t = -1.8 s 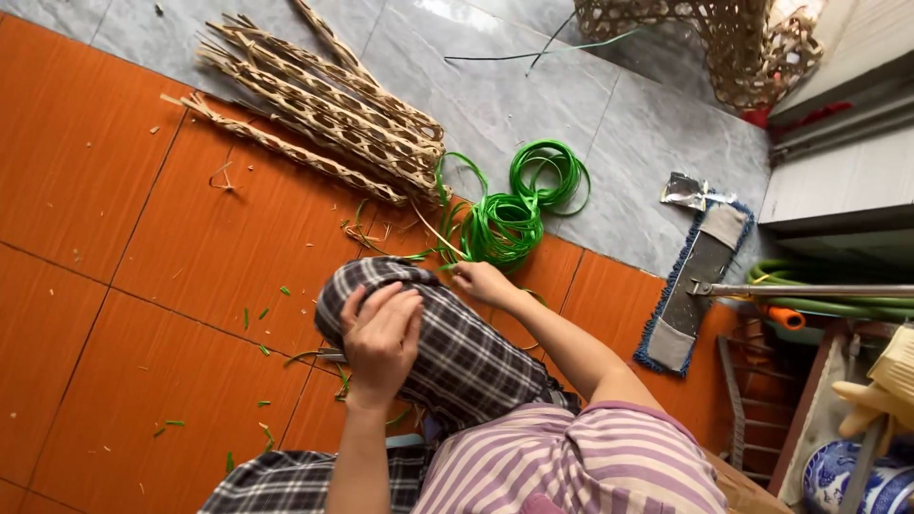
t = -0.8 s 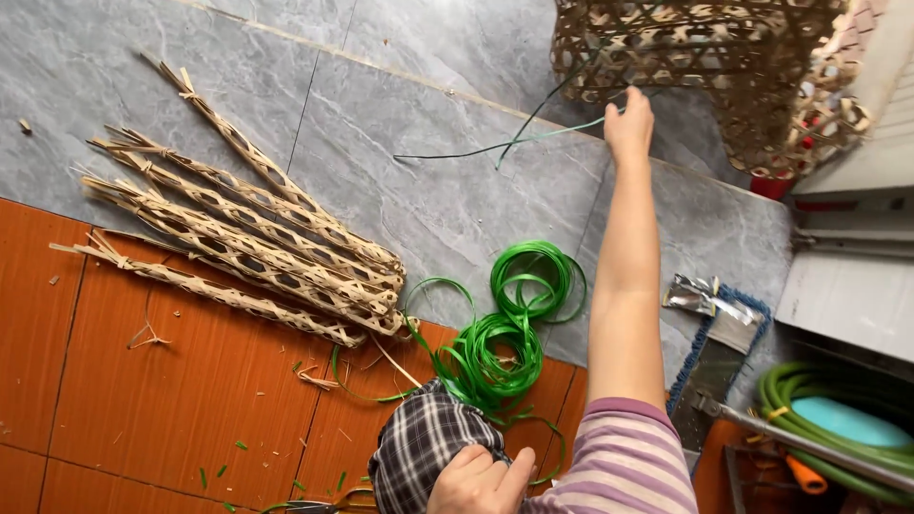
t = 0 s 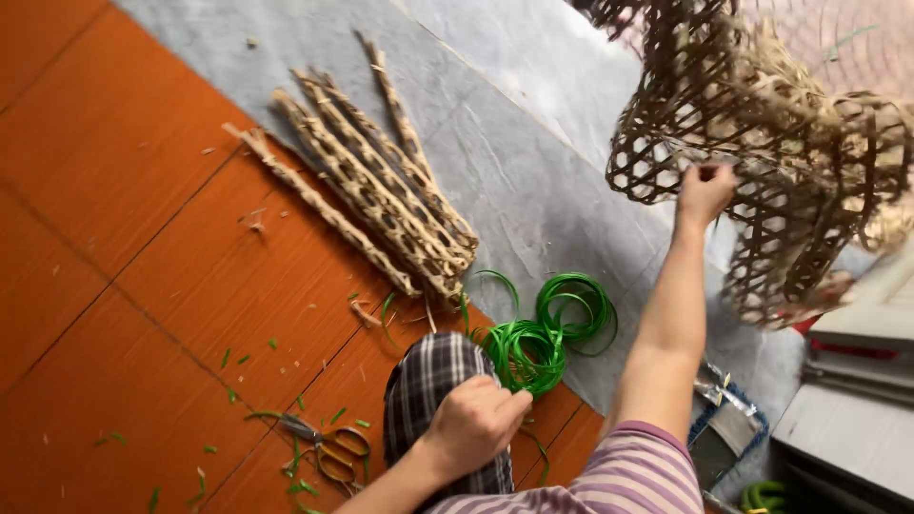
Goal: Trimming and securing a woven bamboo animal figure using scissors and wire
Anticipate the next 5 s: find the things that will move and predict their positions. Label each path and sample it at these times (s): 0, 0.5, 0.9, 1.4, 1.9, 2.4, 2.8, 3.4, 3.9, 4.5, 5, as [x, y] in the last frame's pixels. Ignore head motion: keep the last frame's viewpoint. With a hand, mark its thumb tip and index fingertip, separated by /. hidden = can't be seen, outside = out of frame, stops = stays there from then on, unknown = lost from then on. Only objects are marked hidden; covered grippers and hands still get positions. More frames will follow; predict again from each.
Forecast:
woven bamboo animal figure: [750, 150] [366, 171] [127, 361] [167, 329] [157, 313] [100, 339] [126, 330] [133, 333] [144, 320] [75, 335] [98, 346]
woven bamboo animal figure: [785, 193] [340, 271] [36, 419] [124, 339] [128, 332] [34, 385] [97, 362] [103, 364] [126, 342] [76, 338] [93, 360]
yellow-handled scissors: [326, 447] [326, 447] [326, 447] [327, 392] [302, 425] [219, 455] [250, 440] [233, 453] [233, 452] [239, 461] outside
left hand: [525, 402]/[521, 408] outside outside/[9, 508] [203, 438]/[170, 427] [201, 425]/[172, 419] [139, 455]/[127, 440] [172, 449]/[153, 434] [174, 450]/[158, 438] [195, 440]/[171, 426] [121, 462]/[110, 463] [143, 482]/[147, 481]
right hand: [692, 164]/[696, 168] [280, 253]/[276, 236] [213, 406]/[187, 395] [354, 402]/[344, 382] [317, 426]/[324, 414] [240, 425]/[255, 400] [258, 411]/[282, 387] [252, 423]/[282, 390] [258, 417]/[288, 398] [266, 422]/[290, 403] [58, 406]/[62, 378]

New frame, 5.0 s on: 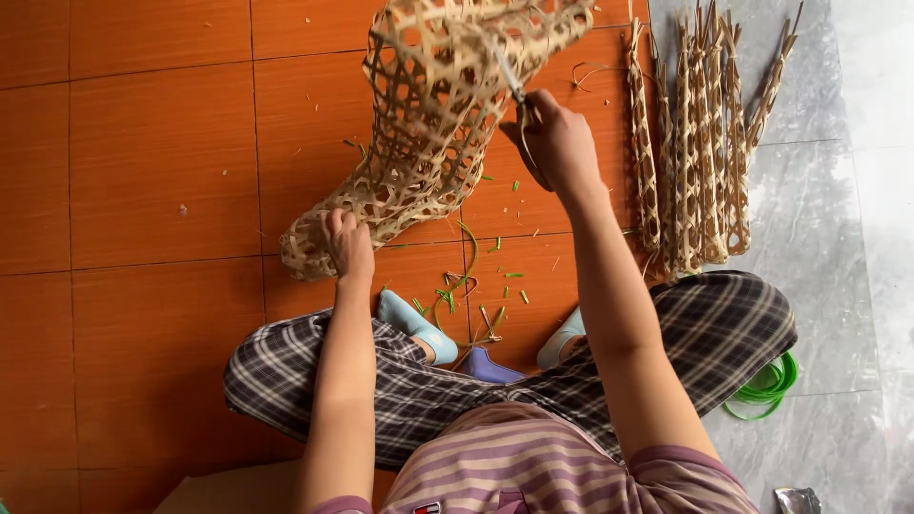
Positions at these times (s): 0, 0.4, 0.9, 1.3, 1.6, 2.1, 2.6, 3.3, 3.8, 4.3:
woven bamboo animal figure: [407, 114] [404, 140] [427, 167] [434, 175] [435, 175] [432, 175] [422, 168] [419, 172] [419, 181] [404, 174]
woven bamboo animal figure: [464, 121] [506, 105] [547, 152] [555, 175] [555, 170] [553, 168] [556, 155] [550, 161] [574, 160] [572, 151]
yellow-handled scissors: [523, 114] [508, 204] [516, 249] [516, 258] [510, 256] [501, 251] [528, 249] [482, 285] stops
left hand: [362, 225]/[360, 227] [396, 161]/[346, 121] [426, 201]/[397, 144] [425, 211]/[411, 151] [435, 210]/[417, 154] [436, 208]/[417, 151] [421, 203]/[398, 147] [420, 188]/[397, 137] [422, 194]/[398, 142] [388, 188]/[362, 146]
right hand: [504, 130]/[521, 116] [491, 222]/[507, 205] [537, 237]/[491, 251] [535, 237]/[495, 262] [519, 237]/[487, 270] [489, 252]/[485, 258] [524, 247]/[500, 248] [489, 287]/[492, 267] [608, 176]/[588, 164] [609, 178]/[595, 172]

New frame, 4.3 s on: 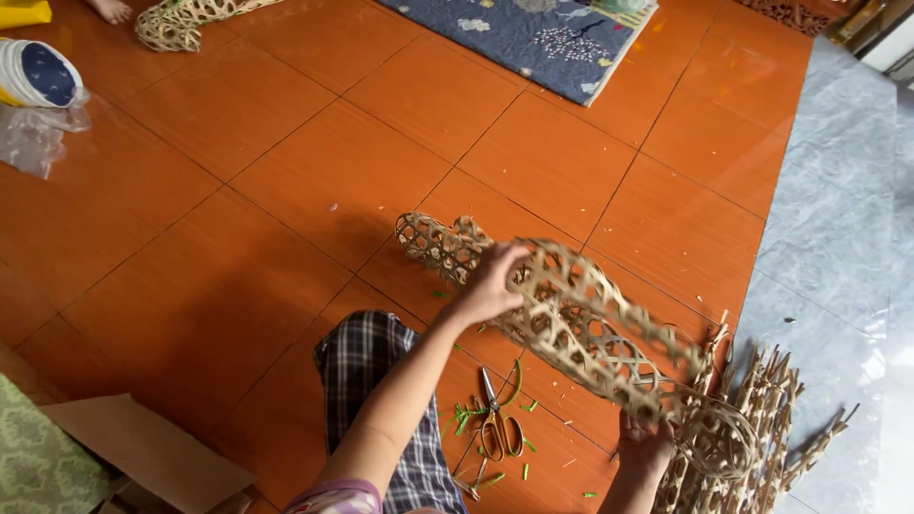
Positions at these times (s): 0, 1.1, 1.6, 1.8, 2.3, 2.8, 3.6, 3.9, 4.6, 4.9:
woven bamboo animal figure: [543, 293] [530, 254] [562, 285] [565, 299] [587, 325] [593, 343] [598, 298] [638, 279] [709, 270] [707, 253]
woven bamboo animal figure: [636, 374] [793, 412] [856, 471] [834, 464] [820, 462] stops
left hand: [524, 293]/[531, 257] [502, 261]/[521, 220] [535, 292]/[558, 259] [550, 309]/[571, 278] [562, 339]/[601, 324] [565, 350]/[604, 331] [569, 311]/[590, 277] [607, 326]/[612, 297] [616, 322]/[617, 307] [600, 320]/[613, 315]
right hand: [664, 414]/[653, 401] [765, 506]/[778, 474] outside/[829, 506] [789, 423]/[791, 422] [586, 377]/[587, 357] [607, 372]/[601, 368] [589, 389]/[627, 345] [642, 361]/[700, 345] [707, 379]/[651, 353] [692, 372]/[652, 366]

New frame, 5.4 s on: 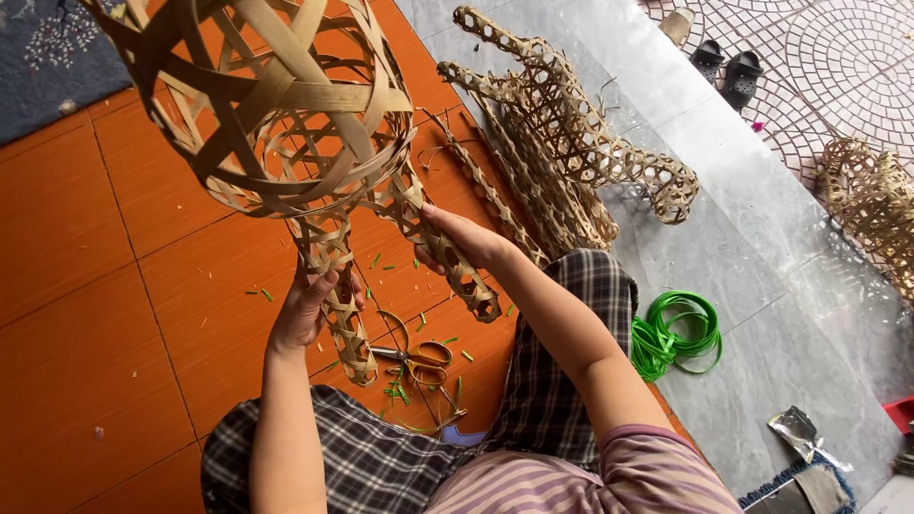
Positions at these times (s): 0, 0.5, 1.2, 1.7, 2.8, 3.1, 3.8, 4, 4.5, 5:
woven bamboo animal figure: [307, 128] [277, 234] [299, 237] [310, 192] [332, 184] [330, 187] [278, 191] [235, 212] [199, 245] [253, 244]
yellow-handled scissors: [414, 361] [414, 361] [414, 361] [414, 361] [414, 361] [414, 361] [414, 361] [414, 361] [418, 363] [360, 348]
left hand: [336, 272]/[321, 230] [193, 266]/[198, 235] [314, 290]/[269, 231] [336, 270]/[289, 213] [362, 246]/[338, 213] [348, 232]/[330, 208] [297, 271]/[220, 257] [236, 284]/[165, 280] [189, 314]/[119, 326] [124, 363]/[125, 348]
right hand: [424, 206]/[419, 236] [424, 241]/[434, 219] [434, 232]/[443, 202] [425, 268]/[392, 255] [382, 237]/[368, 269] [373, 232]/[356, 264] [361, 281]/[352, 277] [423, 364]/[433, 360] [445, 374]/[435, 363] [360, 370]/[350, 356]

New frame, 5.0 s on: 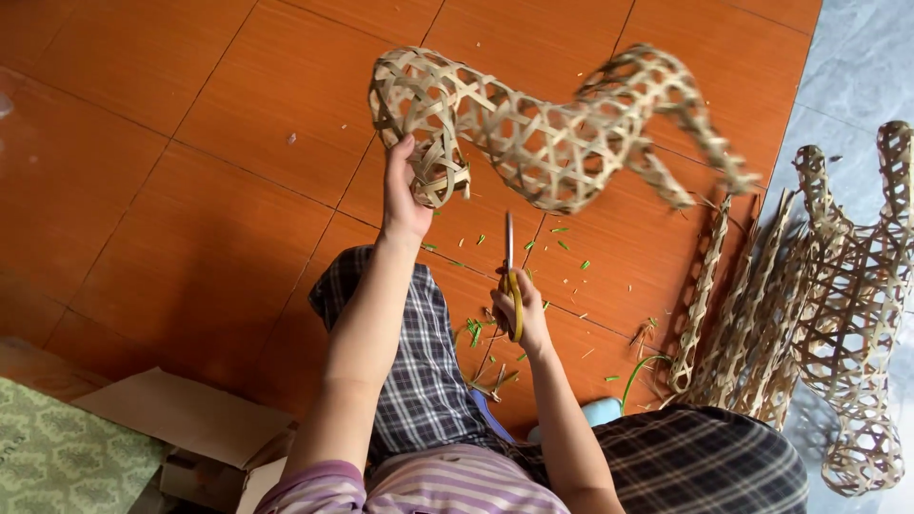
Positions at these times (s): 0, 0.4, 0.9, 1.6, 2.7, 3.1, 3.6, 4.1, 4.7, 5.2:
woven bamboo animal figure: [557, 143] [679, 167] [735, 196] [726, 230] [559, 109] [561, 111] [565, 98] [529, 101] [542, 110] [552, 117]
yellow-handled scissors: [511, 283] [515, 289] [533, 286] [536, 294] [544, 291] [534, 292] [536, 292] [548, 295] [558, 295] [564, 291]
left hand: [405, 132]/[406, 119] [453, 167]/[494, 163] [494, 185]/[535, 188] [494, 187]/[526, 179] [496, 140]/[490, 121] [509, 135]/[510, 130] [539, 161]/[498, 108] [587, 202]/[534, 116] [588, 215]/[548, 135] [599, 215]/[547, 137]
right hand: [492, 295]/[495, 278] [496, 295]/[501, 271] [516, 280]/[532, 270] [519, 287]/[525, 273] [522, 285]/[524, 284] [515, 294]/[520, 276] [520, 293]/[526, 275] [532, 291]/[537, 276] [537, 284]/[542, 283] [539, 282]/[558, 285]

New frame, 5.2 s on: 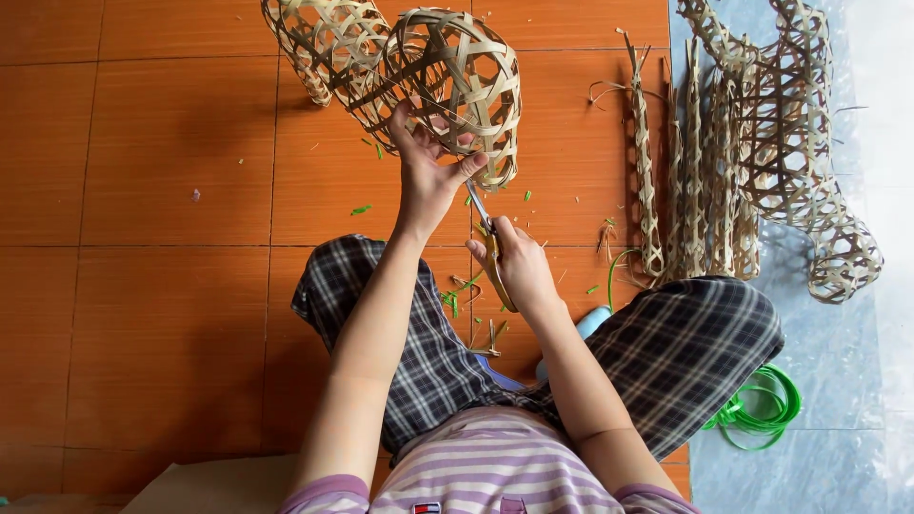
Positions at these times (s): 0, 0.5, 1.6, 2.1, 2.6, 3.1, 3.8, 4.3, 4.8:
woven bamboo animal figure: [400, 79] [396, 76] [408, 92] [383, 77] [483, 100] [504, 110] [514, 104] [501, 102] [510, 81]
yellow-handled scissors: [490, 243] [492, 243] [491, 250] [494, 267] [529, 295] stops
left hand: [489, 156]/[408, 100] [485, 161]/[404, 102] [496, 194]/[430, 123] [463, 166]/[389, 103] [504, 221]/[465, 124] [509, 230]/[470, 117] [489, 188]/[459, 114] [469, 163]/[443, 102] [501, 162]/[463, 89]
right hand: [468, 244]/[490, 238] [469, 245]/[482, 235] [478, 251]/[472, 241] [495, 281]/[505, 272] [570, 231]/[556, 195] [512, 242]/[544, 173] [543, 223]/[531, 186] [481, 233]/[504, 206] [498, 211]/[522, 187]

